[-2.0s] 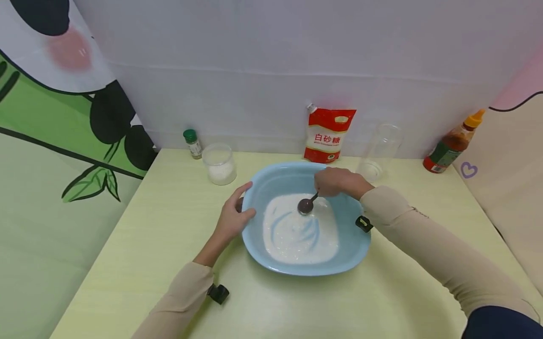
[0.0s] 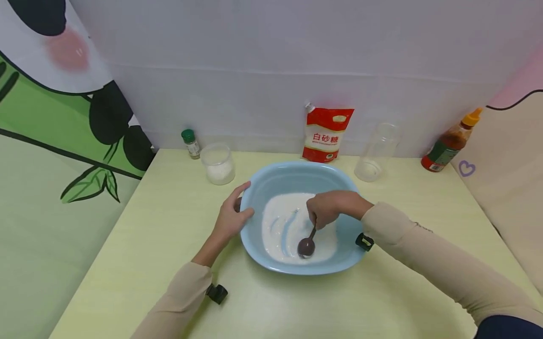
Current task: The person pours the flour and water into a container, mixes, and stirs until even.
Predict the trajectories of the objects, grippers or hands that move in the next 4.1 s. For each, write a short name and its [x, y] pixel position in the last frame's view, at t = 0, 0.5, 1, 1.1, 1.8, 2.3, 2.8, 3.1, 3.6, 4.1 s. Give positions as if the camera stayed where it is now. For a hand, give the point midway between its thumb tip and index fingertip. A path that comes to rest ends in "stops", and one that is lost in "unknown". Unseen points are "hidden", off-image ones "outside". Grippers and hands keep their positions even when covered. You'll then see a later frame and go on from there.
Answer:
dark brown measuring spoon: [309, 242] [315, 199] [286, 236] [296, 243] [298, 197] [285, 239] [327, 213] [300, 195] [284, 237] [328, 216]
right hand: [309, 225] [318, 190] [292, 223] [300, 229] [304, 192] [291, 227] [327, 199] [305, 191] [291, 227] [329, 202]

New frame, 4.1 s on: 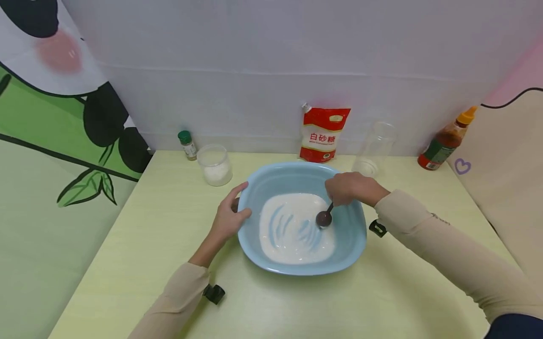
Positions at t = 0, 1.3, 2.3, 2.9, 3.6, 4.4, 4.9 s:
dark brown measuring spoon: [326, 216] [300, 245] [279, 214] [297, 233] [297, 203] [312, 239] [311, 199]
right hand: [327, 202] [300, 230] [286, 209] [303, 225] [301, 199] [313, 224] [314, 192]

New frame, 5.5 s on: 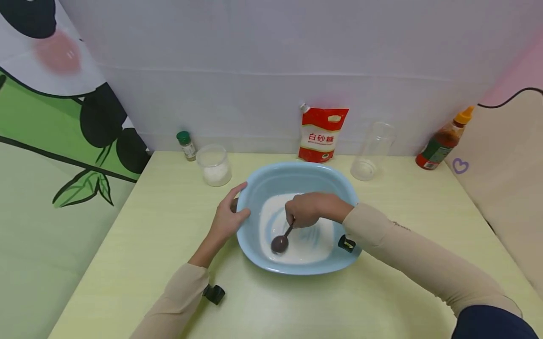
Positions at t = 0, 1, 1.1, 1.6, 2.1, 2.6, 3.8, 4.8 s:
dark brown measuring spoon: [283, 239] [289, 195] [282, 205] [313, 237] [308, 198] [278, 230] [275, 205] [305, 219]
right hand: [289, 226] [295, 194] [287, 201] [315, 223] [315, 193] [284, 221] [283, 202] [308, 213]

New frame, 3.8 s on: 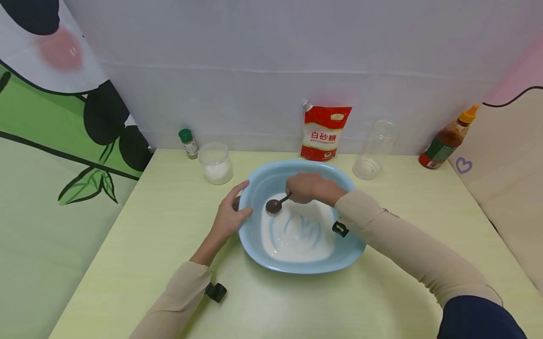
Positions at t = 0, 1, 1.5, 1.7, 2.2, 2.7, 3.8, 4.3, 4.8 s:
dark brown measuring spoon: [277, 203] [307, 217] [304, 206] [308, 199] [317, 171] [323, 176] [383, 194] [384, 209] [384, 209]
right hand: [285, 200] [310, 212] [313, 208] [318, 203] [317, 189] [319, 189] [375, 203] [378, 217] [376, 226]

